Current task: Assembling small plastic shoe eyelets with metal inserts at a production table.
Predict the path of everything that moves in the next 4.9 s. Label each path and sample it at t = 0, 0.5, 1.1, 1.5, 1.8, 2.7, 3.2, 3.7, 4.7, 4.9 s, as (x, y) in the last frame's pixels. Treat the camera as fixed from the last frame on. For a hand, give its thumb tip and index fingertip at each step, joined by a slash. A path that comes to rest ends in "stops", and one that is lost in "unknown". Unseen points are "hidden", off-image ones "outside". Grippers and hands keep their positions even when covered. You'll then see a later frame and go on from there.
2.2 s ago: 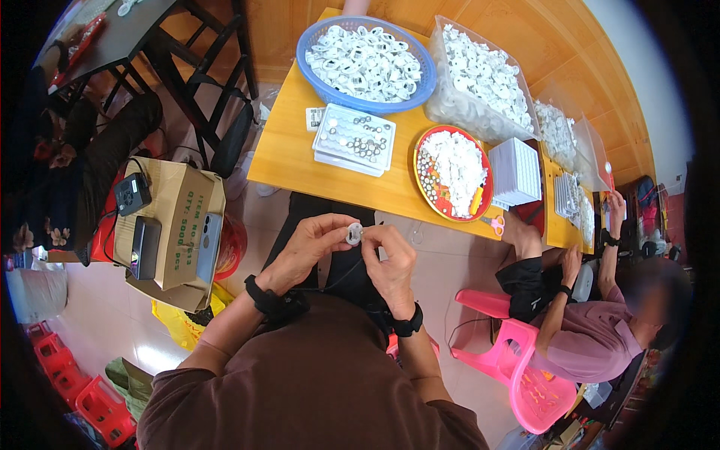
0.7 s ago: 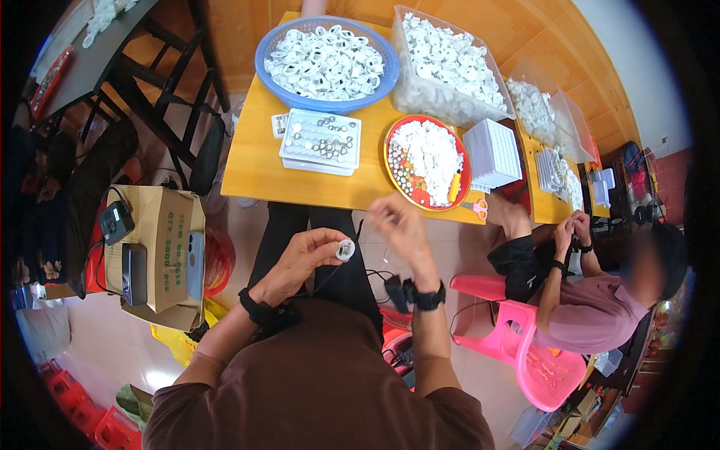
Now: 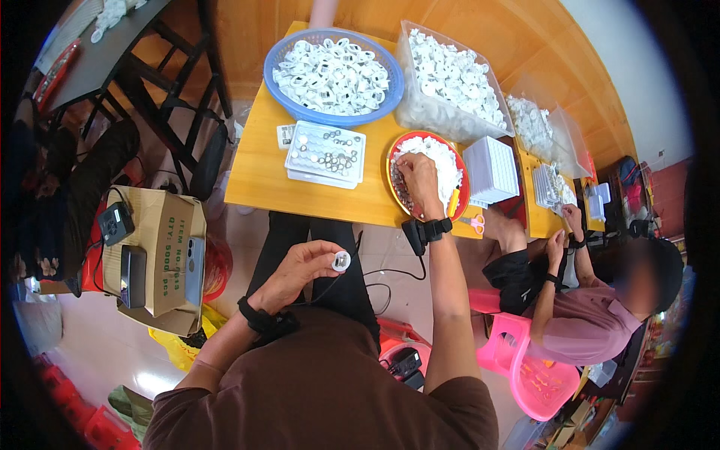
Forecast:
round white plastic housing: (341, 261) (332, 253) (334, 247) (335, 246) (333, 249) (337, 257) (333, 258) (328, 257) (322, 250) (322, 250)
small white plastic cover: hidden hidden hidden hidden hidden hidden hidden hidden (393, 215) (375, 227)
left hand: (335, 257)/(343, 253) (323, 247)/(334, 244) (325, 242)/(337, 236) (327, 240)/(338, 236) (327, 244)/(337, 238) (332, 252)/(342, 247) (326, 251)/(335, 250) (320, 250)/(329, 248) (311, 244)/(324, 239) (310, 244)/(323, 239)
right hand: (403, 166)/(402, 162) (395, 190)/(395, 185) (347, 248)/(346, 242) (346, 249)/(347, 244) (343, 250)/(342, 245) (341, 253)/(344, 251) (400, 202)/(399, 201) (421, 173)/(422, 166) (394, 218)/(393, 202) (377, 230)/(378, 218)

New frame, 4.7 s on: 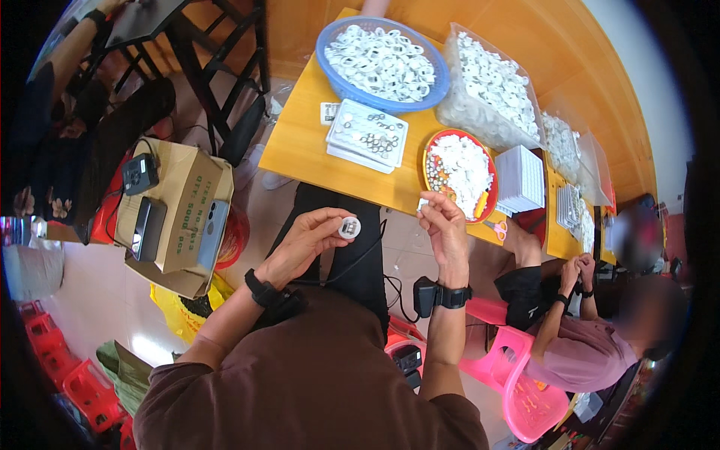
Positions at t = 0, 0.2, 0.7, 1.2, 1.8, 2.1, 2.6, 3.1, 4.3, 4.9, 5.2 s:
round white plastic housing: (350, 227) (350, 227) (354, 228) (353, 239) (357, 242) (360, 235) (363, 235) (359, 237) (363, 243) (362, 232) (352, 231)
small white plastic cover: (423, 205) (404, 213) (372, 226) (355, 237) (358, 240) hidden hidden hidden hidden hidden hidden
left hand: (340, 220)/(353, 218) (339, 219)/(352, 217) (343, 219)/(357, 218) (345, 226)/(358, 225) (355, 235)/(365, 230) (360, 233)/(367, 226) (363, 235)/(369, 230) (359, 235)/(363, 231) (350, 245)/(360, 233) (355, 231)/(363, 222) (349, 231)/(356, 223)
right hand: (423, 207)/(424, 191) (407, 216)/(409, 205) (374, 229)/(374, 221) (361, 239)/(358, 230) (365, 241)/(360, 233) (370, 239)/(373, 231) (367, 236)/(371, 231) (360, 236)/(367, 235) (368, 236)/(368, 233) (368, 233)/(370, 228) (359, 234)/(361, 230)

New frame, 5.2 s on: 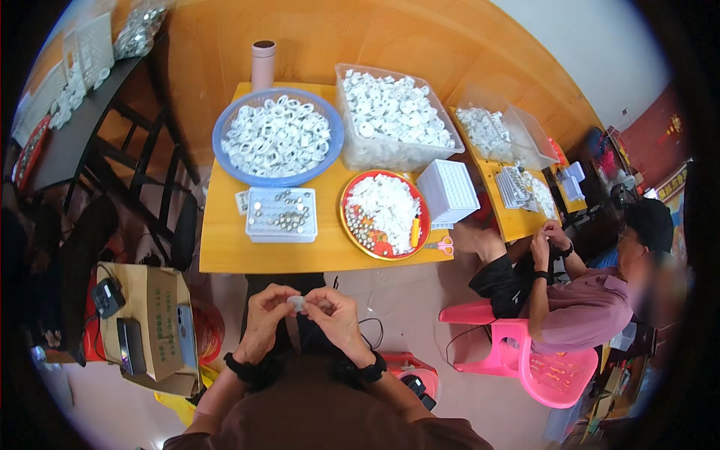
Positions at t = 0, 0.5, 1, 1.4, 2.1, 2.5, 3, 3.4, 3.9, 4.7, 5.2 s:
round white plastic housing: (297, 304) (300, 306) (311, 289) (314, 295) (318, 295) (310, 293) (321, 287) hidden hidden hidden hidden
left hand: (294, 306)/(298, 296) (298, 308)/(301, 299) (307, 297)/(309, 280) (306, 300)/(313, 283) (306, 301)/(314, 287) (307, 296)/(310, 287) (305, 303)/(304, 285) (298, 306)/(302, 299) (289, 311)/(293, 305) (286, 320)/(291, 316) (281, 316)/(285, 313)
right hand: (305, 304)/(306, 300) (304, 306)/(305, 299) (315, 293)/(316, 282) (320, 299)/(319, 287) (321, 302)/(323, 293) (317, 298)/(320, 291) (331, 285)/(333, 278) (394, 132)/(395, 126) (383, 137)/(380, 134) (349, 133)/(351, 130) (311, 149)/(309, 137)

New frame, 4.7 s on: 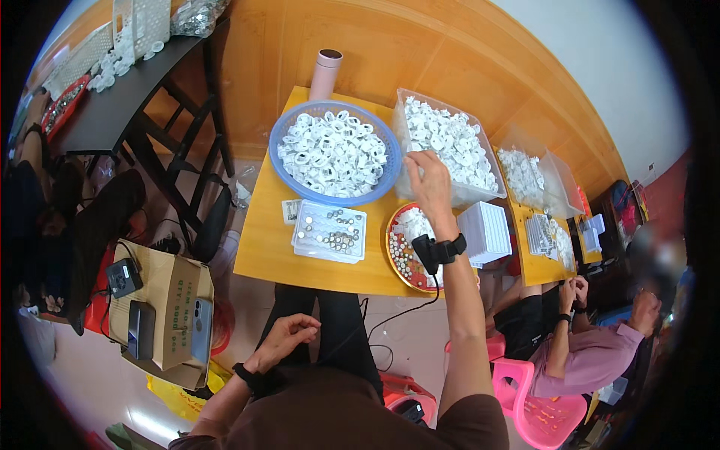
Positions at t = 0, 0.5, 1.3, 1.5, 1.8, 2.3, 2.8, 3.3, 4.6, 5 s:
round white plastic housing: hidden hidden (338, 299) (336, 319) (337, 322) (333, 318) (328, 319) (324, 320) (327, 312) (330, 310)
small silver button cell: hidden hidden hidden hidden hidden hidden hidden hidden (390, 269) (331, 307)
left hand: (314, 331)/(319, 327) (309, 326)/(313, 323) (314, 296)/(334, 288) (322, 307)/(340, 305) (323, 310)/(338, 307) (322, 306)/(336, 305) (316, 308)/(330, 308) (312, 310)/(326, 311) (313, 302)/(328, 300) (320, 303)/(332, 298)
right hand: (409, 161)/(410, 157) (362, 166)/(362, 154) (345, 307)/(344, 281) (342, 329)/(341, 307) (344, 332)/(344, 313) (403, 258)/(401, 252) (402, 260)/(397, 254) (401, 259)/(397, 252) (391, 272)/(392, 267) (338, 312)/(338, 306)

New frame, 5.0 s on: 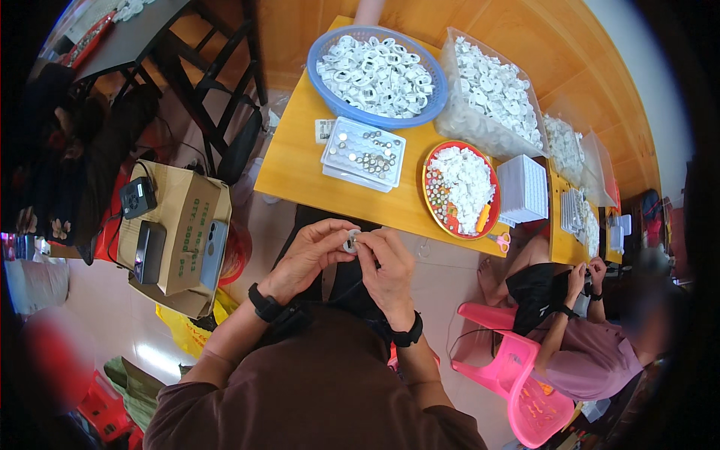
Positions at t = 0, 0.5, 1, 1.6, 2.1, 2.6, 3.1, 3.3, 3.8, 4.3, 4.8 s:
round white plastic housing: (352, 241) (351, 248) (352, 250) (351, 250) (352, 252) (349, 254) (356, 256) (355, 256) (354, 263) (356, 265) (358, 270)
small silver button cell: hidden hidden hidden hidden hidden hidden (378, 247) (361, 254) (354, 261) (358, 264) hidden
left hand: (343, 231)/(356, 228) (346, 237)/(357, 235) (346, 238)/(356, 237) (343, 238)/(355, 241) (344, 238)/(355, 243) (339, 240)/(352, 244) (348, 244)/(361, 246) (347, 244)/(360, 246) (351, 249)/(361, 252) (356, 251)/(364, 254) (361, 258)/(367, 263)
right hand: (361, 244)/(362, 237) (363, 249)/(364, 243) (361, 254)/(363, 246) (360, 268)/(360, 252) (447, 218)/(451, 220) (444, 218)/(448, 216) (386, 251)/(388, 244) (369, 257)/(370, 252) (364, 262)/(364, 259) (368, 263)/(369, 259) (364, 269)/(367, 260)

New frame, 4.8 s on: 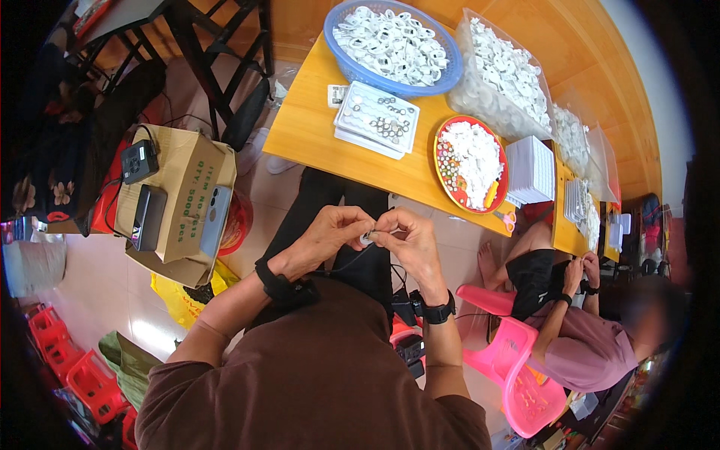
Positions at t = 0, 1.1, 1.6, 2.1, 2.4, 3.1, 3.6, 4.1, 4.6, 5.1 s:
round white plastic housing: (367, 236) (375, 229) (370, 223) (361, 219) (356, 218) (357, 220) (358, 222) (360, 223) (359, 229) (363, 227)
small white plastic cover: hidden hidden hidden hidden (478, 186) (439, 190) (415, 209) (385, 220) (361, 225) (364, 226)
left hand: (371, 224)/(376, 230) (372, 214)/(383, 220) (364, 208)/(375, 214) (355, 204)/(364, 210) (350, 204)/(359, 210) (350, 204)/(363, 211) (351, 207)/(363, 213) (354, 207)/(367, 214) (356, 210)/(369, 219) (360, 210)/(373, 219)
right hand: (373, 236)/(376, 227) (379, 229)/(388, 217) (395, 215)/(399, 207) (474, 190)/(479, 182) (478, 189)/(482, 179) (442, 194)/(443, 185) (423, 213)/(422, 205) (389, 224)/(387, 210) (371, 228)/(367, 218) (373, 227)/(370, 219)

